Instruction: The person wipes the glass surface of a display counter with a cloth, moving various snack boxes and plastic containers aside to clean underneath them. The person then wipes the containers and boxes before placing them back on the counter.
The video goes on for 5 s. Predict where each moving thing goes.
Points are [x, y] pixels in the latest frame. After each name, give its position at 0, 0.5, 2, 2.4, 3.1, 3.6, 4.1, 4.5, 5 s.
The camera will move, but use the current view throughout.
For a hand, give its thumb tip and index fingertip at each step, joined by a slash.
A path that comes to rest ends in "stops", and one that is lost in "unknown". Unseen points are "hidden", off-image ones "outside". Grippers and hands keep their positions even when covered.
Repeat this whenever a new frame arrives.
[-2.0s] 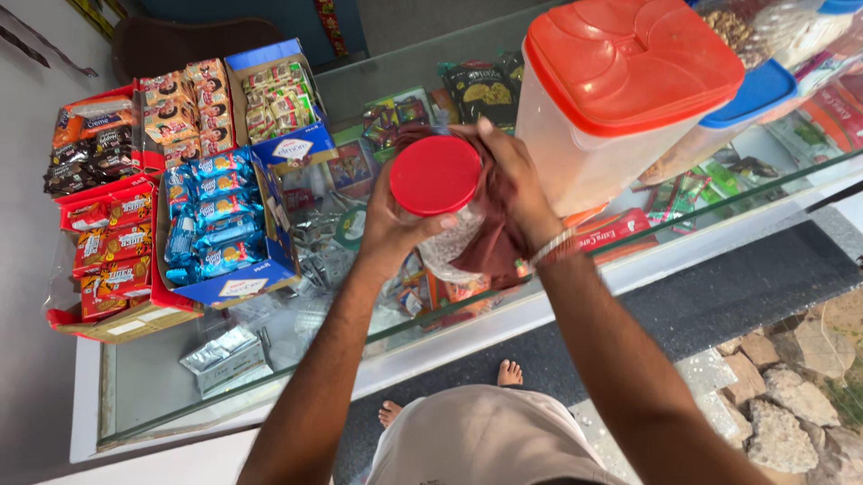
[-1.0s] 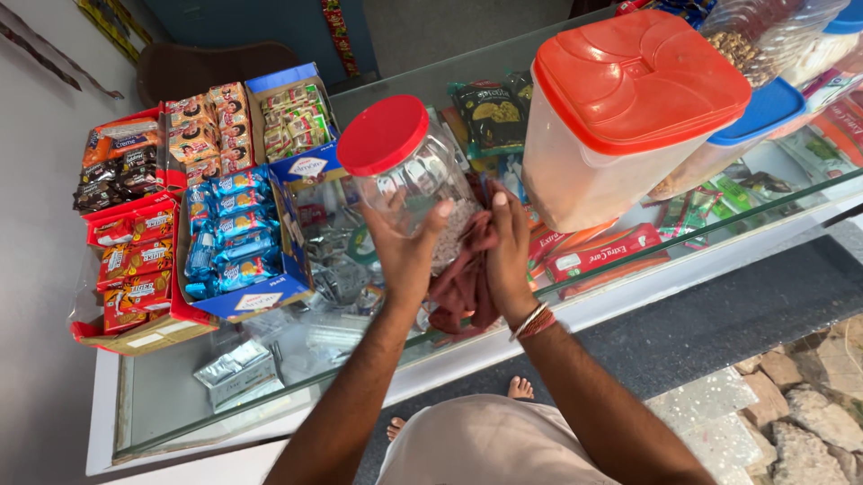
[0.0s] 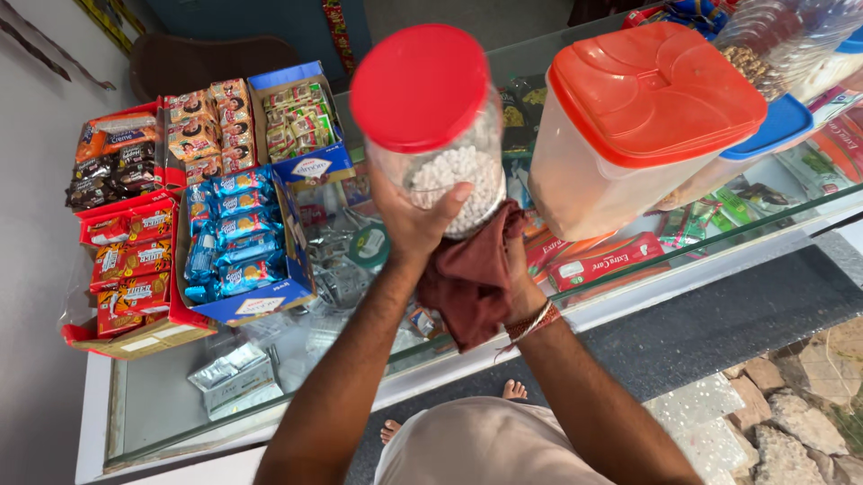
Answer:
clear jar with red lid and white candies: [438, 135] [426, 163] [265, 145] [282, 120] [326, 73] [376, 49] [349, 46] [347, 47] [353, 50]
maroon cloth: [469, 280] [466, 302] [492, 184] [414, 135] [485, 108] [489, 210] stops
left hand: [466, 190]/[384, 122] [449, 208]/[373, 139] [306, 157]/[218, 134] [318, 136]/[237, 100] [359, 79]/[281, 47] [402, 53]/[337, 24] [368, 60]/[318, 28] [371, 75]/[319, 46] [355, 31]/outside
right hand: [519, 218]/[473, 212] [498, 215]/[467, 231] [452, 192]/[453, 167] [375, 138]/[368, 110] [448, 97]/[470, 73] [445, 206]/[458, 178] [445, 201]/[457, 173] [445, 203]/[456, 174] [446, 209]/[457, 181]

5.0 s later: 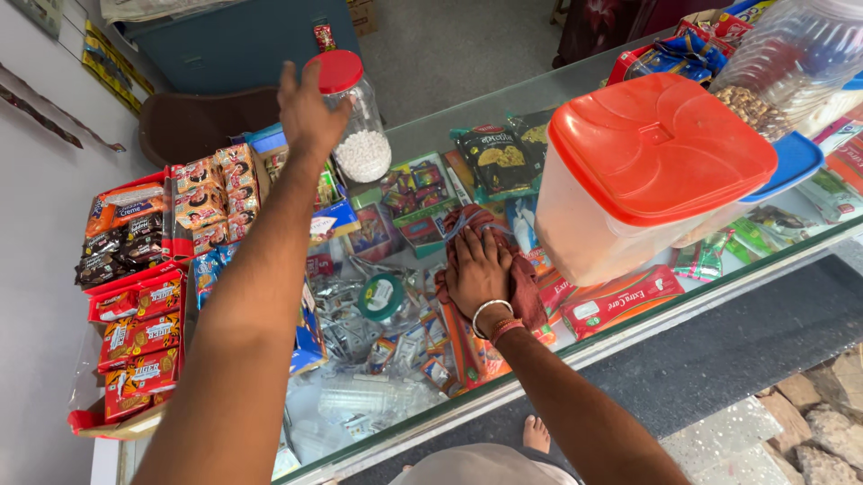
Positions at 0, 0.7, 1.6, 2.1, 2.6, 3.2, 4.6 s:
maroon cloth: [491, 263] [503, 271] [550, 290] [545, 288] [521, 281] [530, 298] [463, 255]
ribbed clear jar with white lid and nuts: [779, 74] [779, 74] [787, 60] [775, 34] [479, 108] [407, 284] hidden
left hand: [351, 100]/[314, 60] [422, 163]/[398, 131] [809, 72]/outside [831, 9]/outside [494, 103]/[411, 37] [434, 306]/[359, 265] [453, 288]/[418, 257]
right hand: [451, 264]/[460, 235] [451, 283]/[461, 246] [471, 294]/[476, 265] [477, 293]/[477, 265] [479, 286]/[479, 259] [513, 294]/[496, 269] [393, 288]/[383, 256]

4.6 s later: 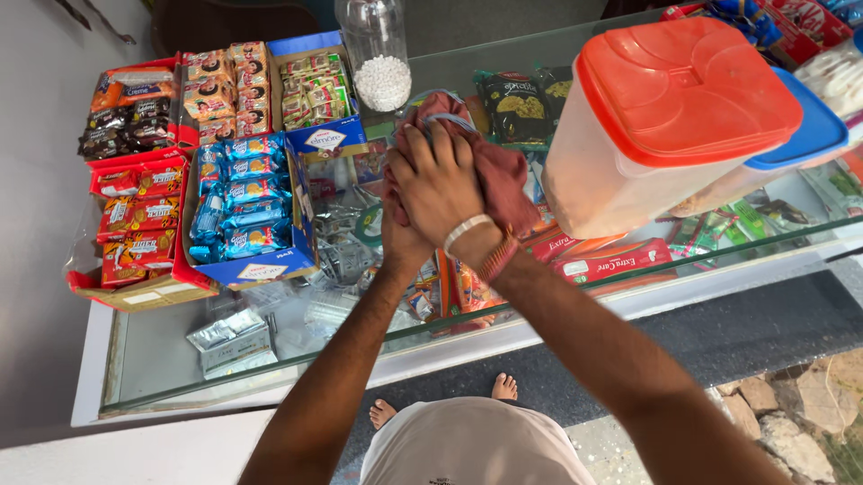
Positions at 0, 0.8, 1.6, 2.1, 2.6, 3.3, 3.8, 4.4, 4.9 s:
maroon cloth: [472, 164] [466, 218] [484, 222] [482, 240] [466, 227] [432, 236] [410, 242] [386, 259] [452, 255]
ribbed clear jar with white lid and nuts: hidden [454, 176] [455, 192] [468, 189] [456, 184] [392, 199] [376, 212] [353, 226] [383, 234]
left hand: [455, 207]/[427, 167] [461, 208]/[430, 151] [462, 228]/[459, 159] [475, 216]/[450, 159] [462, 224]/[438, 161] [396, 219]/[377, 171] [402, 231]/[373, 189] [365, 231]/[350, 205] [337, 217]/[350, 180]
right hand: [398, 184]/[393, 151] [502, 188]/[484, 168] [503, 157]/[479, 147] [511, 192]/[506, 166] [495, 182]/[487, 153] [459, 184]/[453, 173] [413, 205]/[406, 172] [375, 257]/[385, 200] [463, 223]/[442, 223]

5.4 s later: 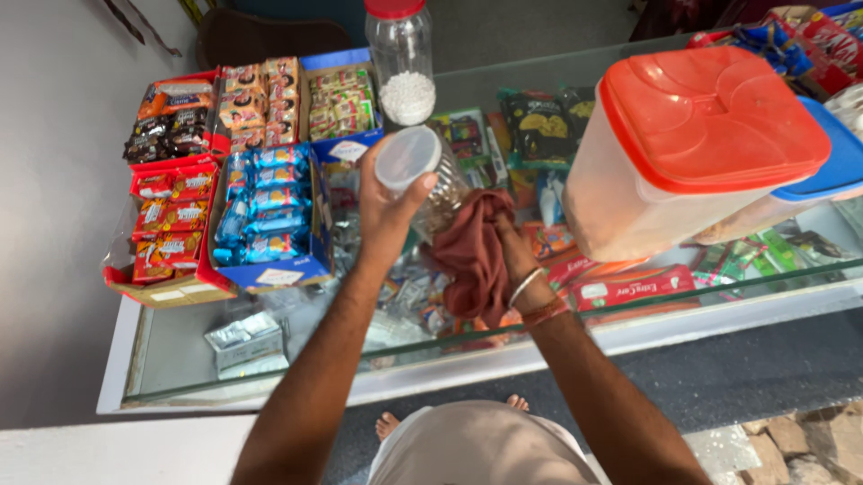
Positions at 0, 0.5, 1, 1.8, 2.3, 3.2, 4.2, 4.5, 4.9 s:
maroon cloth: [475, 256] [497, 227] [489, 220] [492, 215] [497, 218] [489, 220] [495, 217] [512, 213] [526, 230]
ribbed clear jar with white lid and nuts: [425, 182] [474, 99] [462, 53] [461, 49] [454, 36] stops
red box of blue snack packets: [755, 47] [755, 47] [755, 47] [755, 47] [755, 47] [724, 44] [559, 54] [512, 93] [460, 170]
left hand: [430, 178]/[399, 137] [495, 85]/[459, 43] [474, 38]/outside [475, 25]/[458, 0] [501, 33]/outside [650, 62]/[685, 16] [526, 95]/[518, 84] [493, 139]/[475, 129] [445, 223]/[422, 217]
right hand: [498, 212]/[478, 212] [460, 242]/[472, 205] [460, 238]/[473, 201] [460, 236]/[474, 197] [460, 234]/[472, 197] [459, 238]/[469, 200] [464, 234]/[470, 199] [473, 222]/[490, 185] [515, 224]/[544, 191]

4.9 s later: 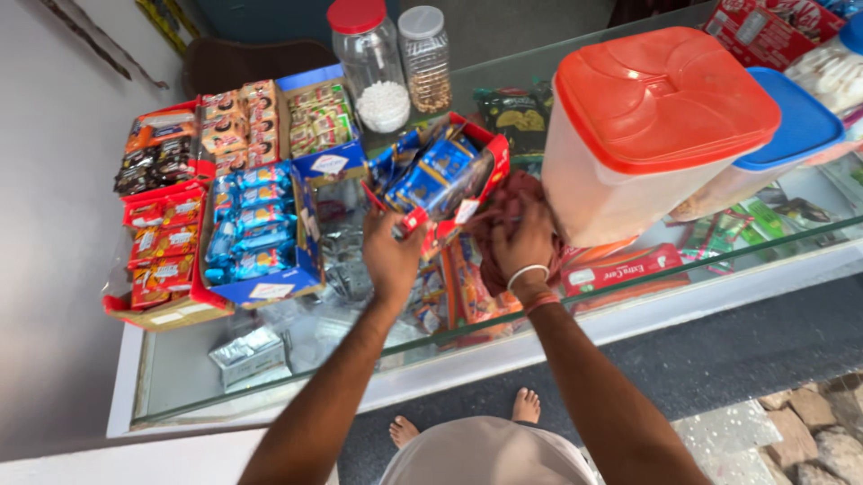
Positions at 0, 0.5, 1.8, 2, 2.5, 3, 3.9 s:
maroon cloth: [510, 226] [472, 233] [487, 229] [487, 229] [480, 229] [462, 233] [479, 220]
red box of blue snack packets: [437, 175] [429, 191] [426, 233] [430, 232] [424, 231] [392, 259] [410, 239]
left hand: [429, 227]/[407, 223] [434, 250]/[421, 239] [445, 258]/[423, 249] [444, 255]/[422, 247] [441, 253]/[416, 247] [408, 282]/[384, 280] [439, 260]/[413, 263]
right hand: [499, 221]/[523, 188] [452, 246]/[472, 213] [474, 232]/[488, 207] [470, 236]/[491, 210] [464, 238]/[485, 212] [485, 201]/[480, 185] [469, 216]/[486, 196]

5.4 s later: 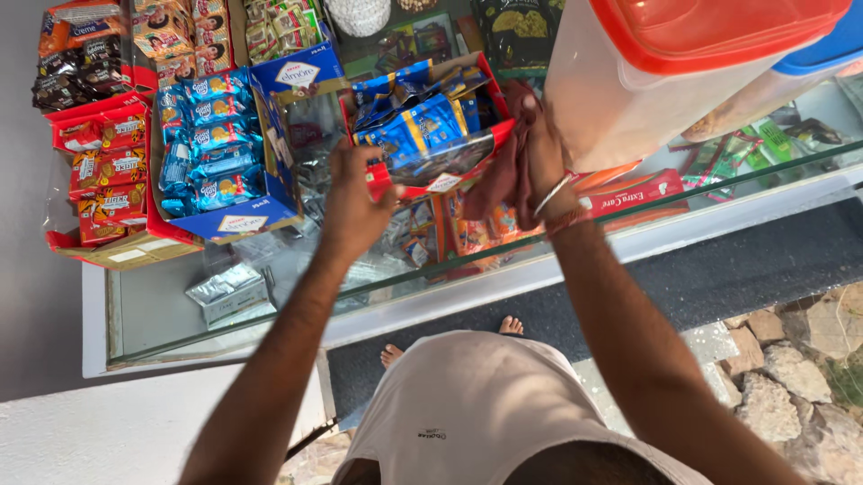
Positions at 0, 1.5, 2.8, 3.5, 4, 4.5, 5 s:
maroon cloth: [506, 168] [503, 180] [468, 183] [471, 166] [520, 143] [533, 89] [468, 238]
red box of blue snack packets: [426, 128] [415, 134] [419, 129] [414, 128] [420, 137] [443, 161] [476, 109]
left hand: [407, 190]/[381, 161] [371, 122]/[341, 107] [396, 185]/[374, 174] [415, 184]/[370, 176] [369, 200]/[371, 180] [356, 207]/[367, 193] [394, 172]/[395, 156]
right hand: [531, 97]/[511, 80] [530, 110]/[500, 106] [483, 159]/[480, 136] [488, 127]/[478, 116] [532, 65]/[502, 70] [529, 50]/[497, 46] [469, 180]/[456, 154]

